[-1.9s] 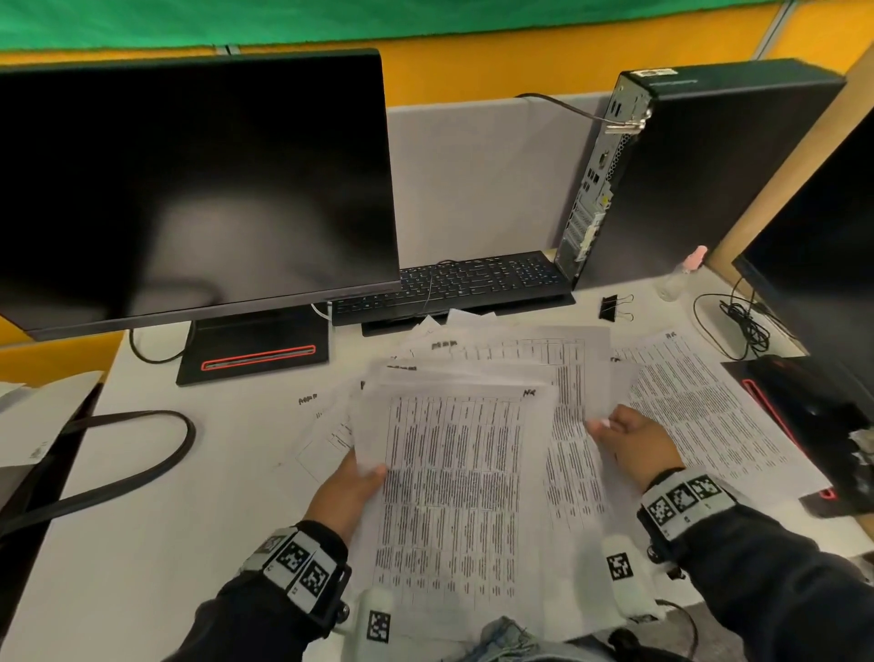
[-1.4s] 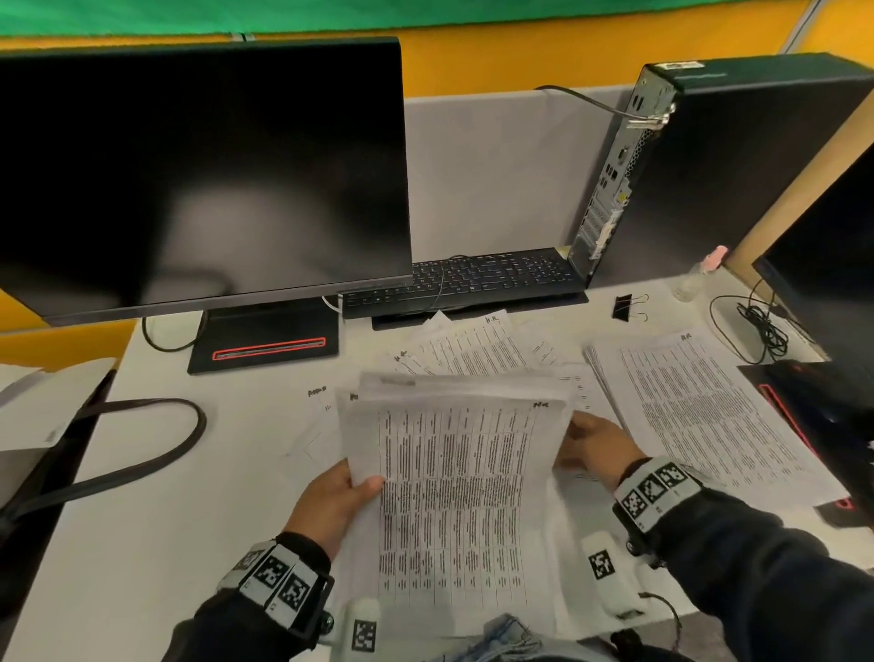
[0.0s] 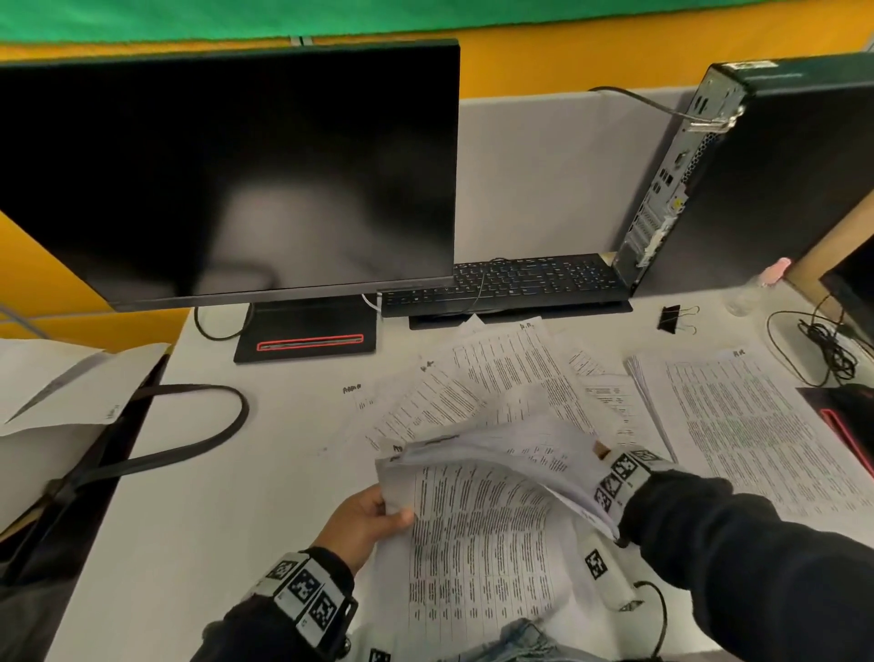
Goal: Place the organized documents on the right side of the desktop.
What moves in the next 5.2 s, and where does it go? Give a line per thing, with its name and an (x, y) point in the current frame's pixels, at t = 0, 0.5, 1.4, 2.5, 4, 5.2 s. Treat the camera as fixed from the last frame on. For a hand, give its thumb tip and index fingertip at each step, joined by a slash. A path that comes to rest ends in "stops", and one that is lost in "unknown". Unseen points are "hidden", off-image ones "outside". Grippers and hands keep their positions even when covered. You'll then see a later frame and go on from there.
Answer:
stack of printed documents: (478, 539) (477, 535) (484, 509) (480, 400) (484, 386) (491, 367)
left hand: (411, 516)/(420, 496) (409, 502)/(415, 483) (420, 485)/(422, 468) (404, 377)/(380, 350) (425, 367)/(427, 353) (426, 373)/(404, 351)

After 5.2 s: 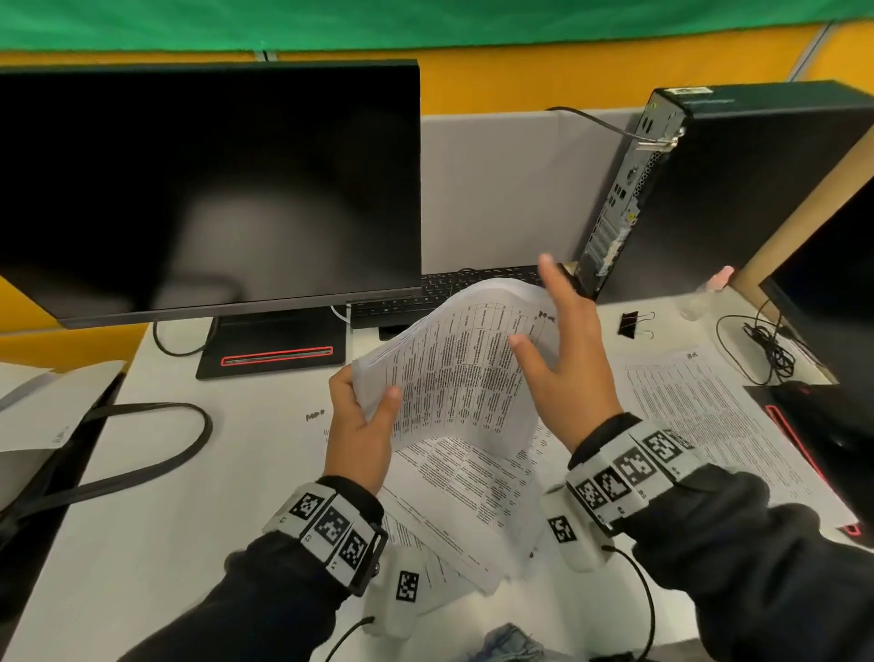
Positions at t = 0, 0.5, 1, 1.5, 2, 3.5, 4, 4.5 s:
stack of printed documents: (457, 375) (465, 375) (447, 417) (455, 518) (447, 501) (404, 494) (401, 490) (398, 486)
left hand: (394, 383)/(372, 362) (397, 379)/(390, 359) (382, 395)/(372, 369) (381, 479)/(385, 461) (378, 469)/(382, 451) (335, 444)/(333, 428) unknown
right hand: (513, 332)/(539, 261) (524, 319)/(555, 263) (520, 381)/(522, 338) (535, 438)/(539, 407) (552, 452)/(554, 447) (507, 489)/(529, 424) unknown

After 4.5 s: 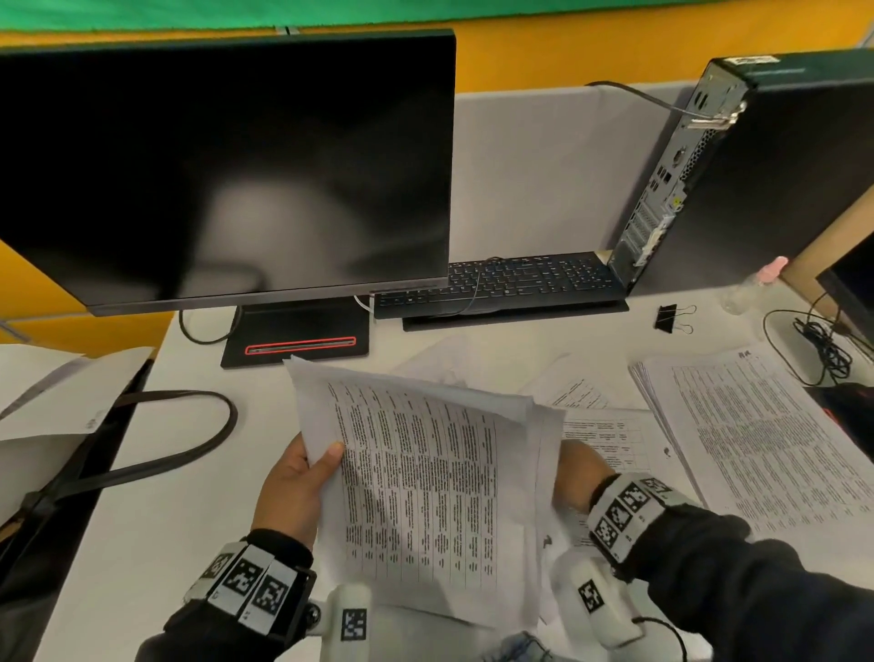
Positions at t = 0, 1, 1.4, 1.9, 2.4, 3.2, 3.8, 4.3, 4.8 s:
stack of printed documents: (423, 485) (441, 489) (452, 523) (457, 535) (448, 515) (459, 419) (471, 380) (519, 370) (506, 367)
loose printed sheets: (608, 434) (585, 504) (574, 546) (551, 477) (599, 576) (624, 419) hidden hidden hidden
left hand: (339, 446)/(347, 428) (368, 439)/(375, 420) (380, 471)/(395, 452) (386, 481)/(396, 457) (387, 457)/(388, 430) (369, 381)/(386, 366) (388, 355)/(389, 341) (439, 379)/(420, 343) (446, 374)/(423, 334)
right hand: (539, 470)/(544, 479) (585, 445)/(577, 395) (572, 473)/(577, 450) (548, 438)/(520, 425) (540, 458)/(537, 446) (592, 377)/(596, 366) (591, 351)/(565, 354) (568, 388)/(594, 351) (590, 313)/(589, 278)

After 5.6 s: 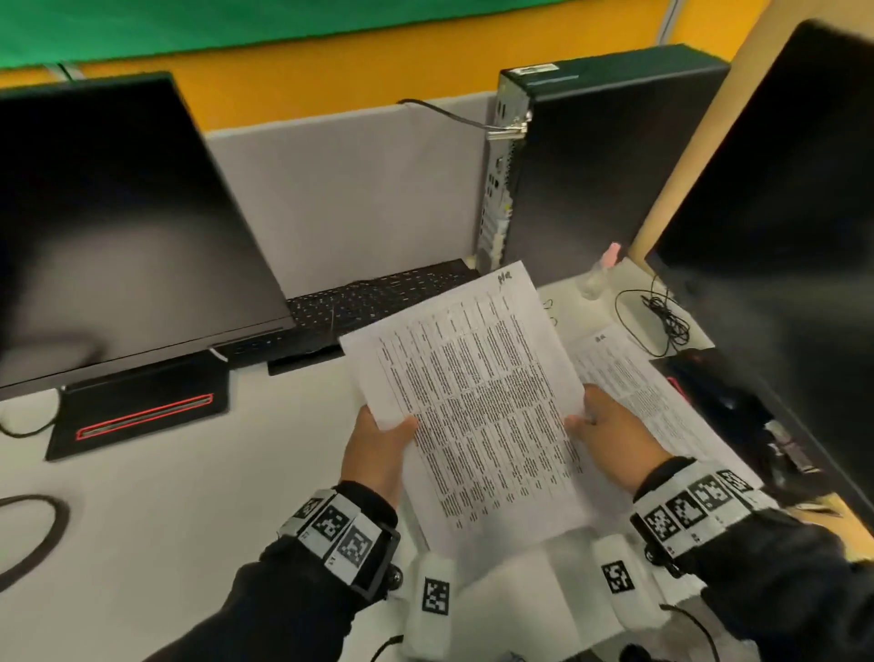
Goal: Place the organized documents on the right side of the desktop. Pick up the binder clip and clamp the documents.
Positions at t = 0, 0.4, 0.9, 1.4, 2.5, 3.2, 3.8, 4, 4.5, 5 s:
stack of printed documents: (471, 407) (606, 428) (601, 441) (545, 433) (402, 410) (393, 351) (385, 380) (396, 379) (369, 384) (394, 362)
left hand: (413, 416)/(403, 396) (545, 447)/(537, 428) (552, 452)/(555, 446) (487, 451)/(491, 454) (340, 432)/(346, 403) (305, 389)/(287, 365) (301, 385)/(277, 359) (324, 388)/(309, 363) (271, 383)/(262, 354) (257, 393)/(235, 362)
right hand: (564, 411)/(558, 406) (688, 413)/(683, 408) (665, 427)/(685, 413) (594, 409)/(592, 394) (471, 389)/(458, 373) (473, 368)/(466, 339) (464, 354)/(467, 325) (457, 369)/(463, 325) (480, 402)/(480, 397) (495, 388)/(485, 358)

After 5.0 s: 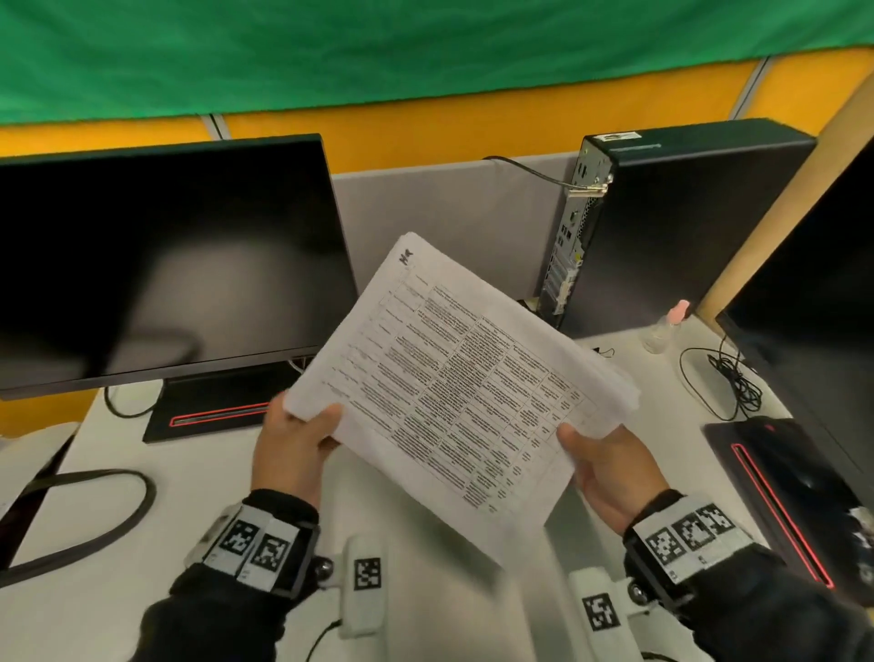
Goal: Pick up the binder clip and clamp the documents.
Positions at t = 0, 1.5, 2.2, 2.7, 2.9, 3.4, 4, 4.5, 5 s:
stack of printed documents: (464, 393) (474, 458) (517, 526) (526, 499) (526, 486) (499, 495) (506, 496) (509, 516) (504, 547)
black binder clip: (601, 351) (601, 351) (601, 351) (601, 351) (601, 351) (601, 351) (594, 367) (586, 355) (538, 396)
left hand: (341, 406)/(325, 375) (379, 442)/(386, 419) (437, 427)/(435, 417) (450, 434)/(456, 427) (464, 432)/(459, 418) (431, 418)/(418, 430) (434, 421)/(441, 422) (436, 435)/(445, 432) (443, 447)/(455, 444)
right hand: (559, 430)/(550, 399) (592, 420)/(594, 404) (570, 437)/(549, 431) (586, 431)/(567, 419) (587, 421)/(571, 409) (595, 411)/(581, 398) (610, 362)/(607, 365) (606, 359)/(605, 361) (568, 406)/(547, 368)

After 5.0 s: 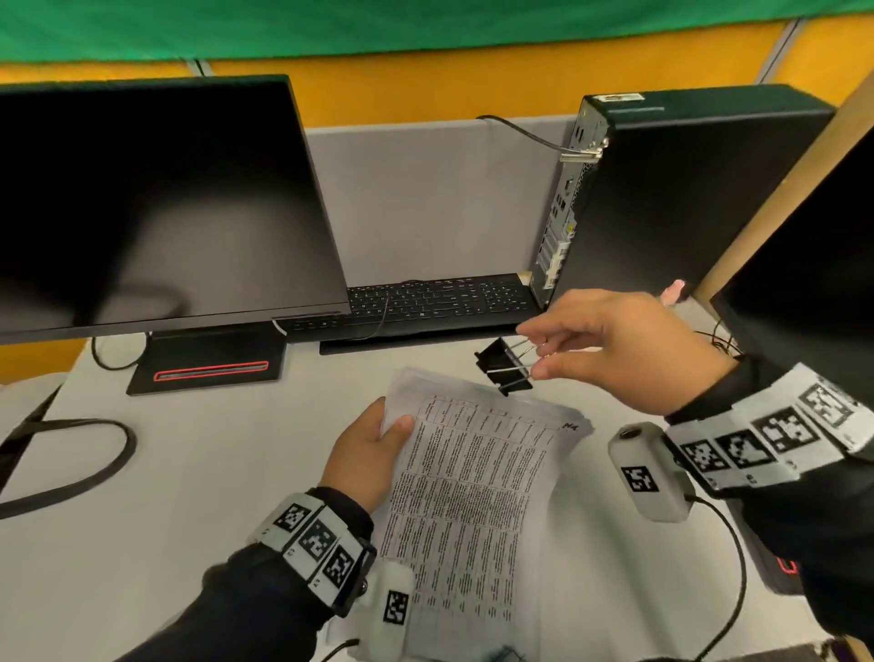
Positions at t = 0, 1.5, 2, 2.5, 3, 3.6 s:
stack of printed documents: (462, 512) (440, 519) (441, 522) (431, 516) (426, 531) (420, 517)
black binder clip: (504, 364) (500, 416) (502, 425) (472, 403) (489, 424) (460, 400)
left hand: (409, 412)/(422, 410) (396, 416)/(413, 408) (402, 420)/(421, 414) (376, 412)/(394, 404) (382, 426)/(401, 412) (355, 411)/(371, 403)
right hand: (529, 373)/(512, 334) (500, 420)/(501, 406) (505, 450)/(489, 393) (494, 398)/(477, 357) (458, 486)/(457, 358) (497, 436)/(498, 407)

